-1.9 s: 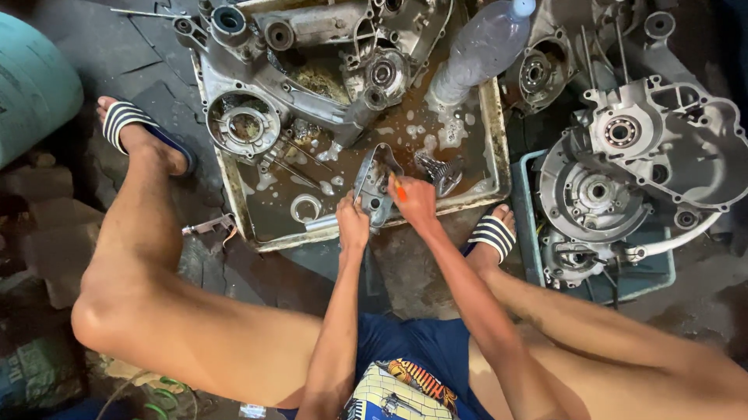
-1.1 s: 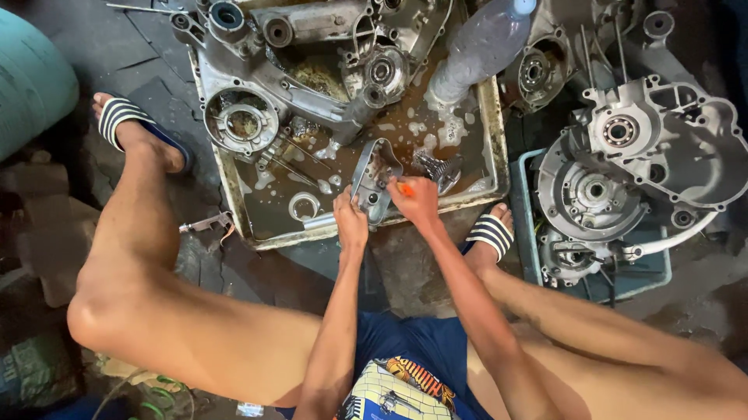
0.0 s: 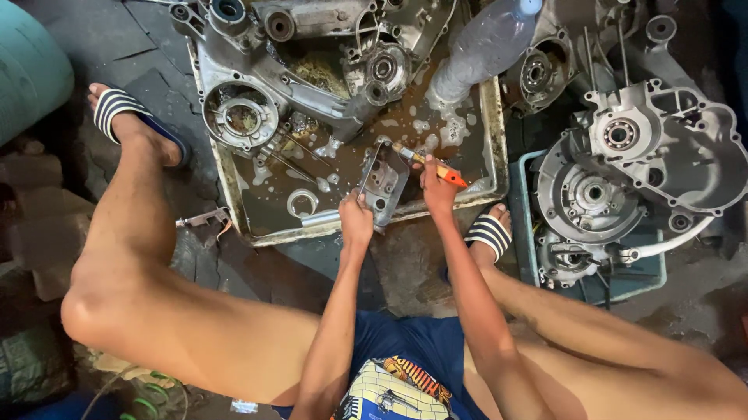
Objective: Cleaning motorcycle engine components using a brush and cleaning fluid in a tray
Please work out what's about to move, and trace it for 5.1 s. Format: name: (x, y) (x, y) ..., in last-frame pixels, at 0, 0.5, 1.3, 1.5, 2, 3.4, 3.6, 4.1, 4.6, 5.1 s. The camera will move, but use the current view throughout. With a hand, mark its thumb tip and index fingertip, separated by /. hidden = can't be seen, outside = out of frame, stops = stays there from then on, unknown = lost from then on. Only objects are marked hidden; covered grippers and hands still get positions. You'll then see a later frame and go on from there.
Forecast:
oblong silver metal engine cover: (383, 184) (382, 176) (378, 169) (377, 169) (375, 165) (372, 161) (382, 153) (398, 147) (402, 132) (399, 133)
orange-handled paintbrush: (429, 165) (427, 163) (425, 178) (408, 188) (392, 191) (398, 181) (401, 160) (422, 124) (402, 140) (408, 138)
left hand: (358, 196)/(363, 196) (361, 196)/(355, 183) (355, 194)/(350, 177) (352, 196)/(348, 178) (352, 190)/(346, 175) (354, 191)/(355, 176) (363, 185)/(366, 170) (355, 160)/(371, 151) (373, 171)/(375, 151) (370, 167)/(369, 147)
right hand: (428, 157)/(415, 173) (431, 157)/(415, 170) (420, 166)/(416, 192) (402, 183)/(405, 193) (379, 180)/(394, 202) (386, 173)/(394, 195) (391, 157)/(405, 179) (404, 114)/(427, 137) (389, 146)/(408, 148) (388, 139)/(415, 155)

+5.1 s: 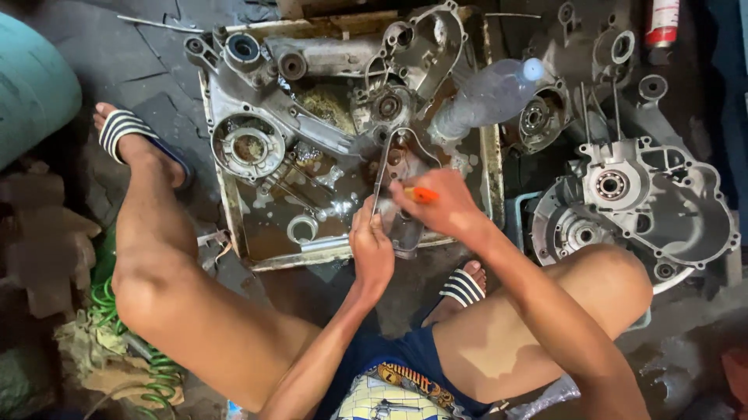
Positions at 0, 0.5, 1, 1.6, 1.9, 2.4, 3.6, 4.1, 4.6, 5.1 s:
oblong silver metal engine cover: (403, 184) (392, 193) (393, 195) (397, 203) (408, 204) (411, 202) (402, 200) (400, 199) (404, 205) (411, 207)
orange-handled paintbrush: (413, 191) (408, 210) (408, 221) (423, 212) (414, 222) (439, 217) (423, 220) (426, 218) (433, 232) (445, 206)
left hand: (374, 215)/(374, 195) (366, 221)/(362, 202) (371, 224)/(366, 205) (375, 227)/(370, 207) (389, 230)/(384, 208) (386, 222)/(384, 204) (380, 226)/(374, 204) (376, 221)/(373, 198) (379, 222)/(379, 201) (385, 222)/(385, 202)
right hand: (394, 193)/(418, 206) (391, 212)/(407, 218) (398, 200)/(414, 206) (410, 204)/(423, 220) (405, 216)/(418, 220) (424, 225)/(417, 216) (418, 226)/(405, 220) (422, 227)/(410, 216) (431, 240)/(414, 232) (438, 211)/(432, 205)

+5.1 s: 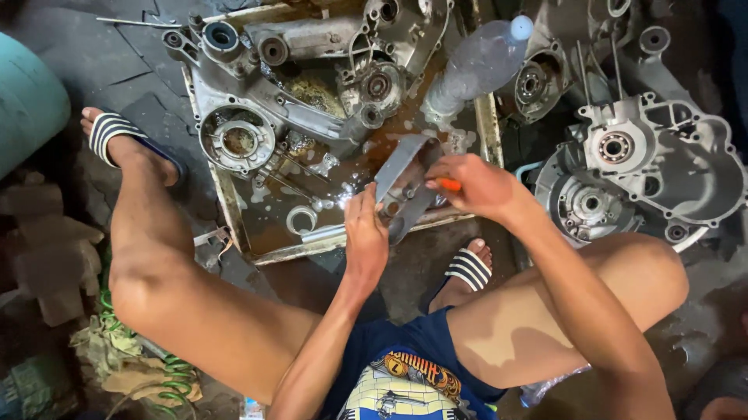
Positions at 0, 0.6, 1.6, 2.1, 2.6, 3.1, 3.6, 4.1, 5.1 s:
oblong silver metal engine cover: (404, 187) (408, 181) (397, 172) (396, 169) (397, 164) (407, 166) (401, 167) (400, 165) (397, 176)
orange-handled paintbrush: (439, 182) (412, 192) (407, 201) (406, 201) (403, 212) (405, 208) (409, 197) (406, 194) (423, 177)
left hand: (380, 204)/(377, 183) (373, 199)/(376, 184) (360, 203)/(364, 181) (358, 198)/(365, 176) (364, 199)/(361, 174) (375, 205)/(370, 175) (373, 200)/(365, 176) stops
right hand: (432, 188)/(426, 183) (408, 203)/(394, 194) (392, 204)/(384, 198) (395, 207)/(385, 200) (396, 216)/(388, 209) (399, 213)/(395, 211) (396, 201)/(396, 197) (396, 203)/(395, 198) (413, 181)/(413, 184)

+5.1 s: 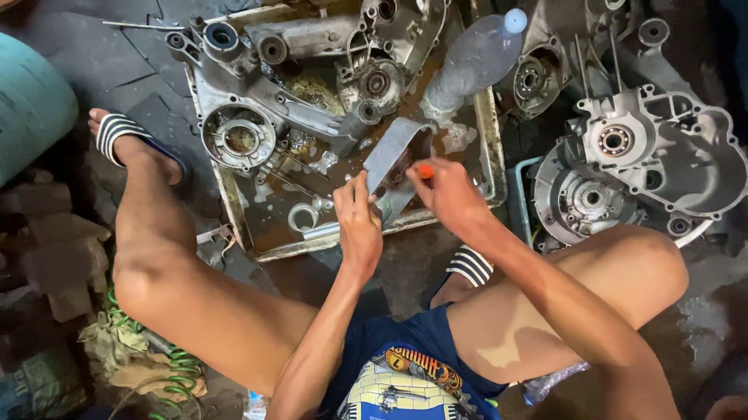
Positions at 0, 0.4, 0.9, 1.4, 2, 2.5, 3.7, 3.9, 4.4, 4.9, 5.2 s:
orange-handled paintbrush: (421, 171) (414, 187) (415, 185) (429, 164) (415, 176) (400, 190) (403, 196) (398, 200) (401, 203) (401, 208) (407, 210)
left hand: (369, 195)/(364, 172) (368, 198)/(363, 173) (368, 194)/(361, 174) (365, 192)/(370, 178) (363, 202)/(381, 208) (361, 199)/(367, 184) (360, 198)/(368, 175) (360, 196)/(367, 175) (362, 207)/(365, 175) (361, 212)/(363, 175) (362, 219)/(363, 183)
right hand: (411, 175)/(411, 178) (402, 194)/(400, 193) (405, 190)/(407, 194) (406, 160)/(403, 151) (398, 172)/(393, 165) (386, 195)/(380, 190) (389, 206)/(390, 211) (378, 207)/(377, 210) (383, 209)/(383, 213) stops

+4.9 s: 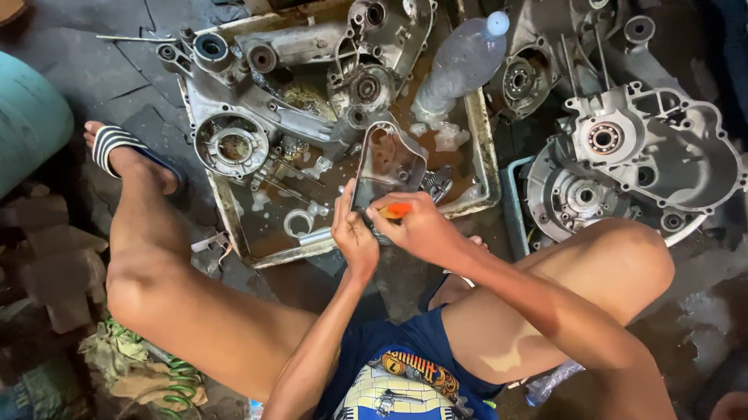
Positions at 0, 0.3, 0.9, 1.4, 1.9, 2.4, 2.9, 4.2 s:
oblong silver metal engine cover: (387, 175) (388, 172) (393, 172) (388, 170) (388, 172) (390, 176) (376, 178) (248, 155)
orange-handled paintbrush: (390, 211) (396, 214) (391, 216) (394, 201) (383, 212) (396, 191) (440, 159) (288, 171)
left hand: (351, 217)/(353, 180) (352, 223)/(353, 188) (355, 219)/(355, 189) (352, 213)/(354, 181) (358, 209)/(355, 182) (351, 204)/(355, 183) (343, 203)/(345, 185) (239, 189)/(238, 180)
right hand: (373, 216)/(368, 214) (378, 215)/(373, 217) (377, 213)/(375, 216) (376, 203)/(373, 205) (373, 216)/(371, 222) (382, 197)/(373, 192) (415, 154)/(410, 150) (276, 175)/(289, 169)

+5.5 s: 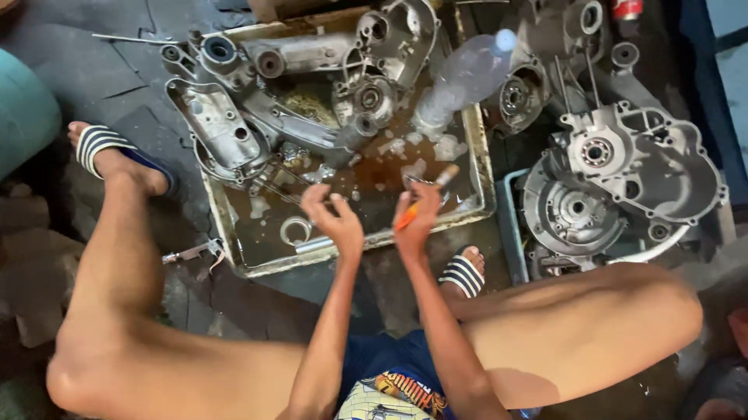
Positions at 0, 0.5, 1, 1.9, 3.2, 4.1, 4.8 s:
orange-handled paintbrush: (425, 197) (447, 192) (450, 194) (452, 195) (440, 196) (430, 168) (433, 227)
round steel gear with shaft: (421, 187) (421, 202) (431, 204) (434, 211) (372, 222) (390, 205) (390, 217)
left hand: (333, 193)/(327, 187) (410, 191)/(410, 192) (414, 211)/(437, 188) (449, 232)/(431, 201) (347, 221)/(356, 222) (343, 191)/(370, 185) (361, 193)/(390, 195)
right hand: (408, 193)/(412, 185) (432, 195)/(447, 203) (435, 193)/(448, 206) (434, 197)/(445, 212) (430, 189)/(431, 186) (421, 155)/(419, 181) (414, 221)/(417, 231)

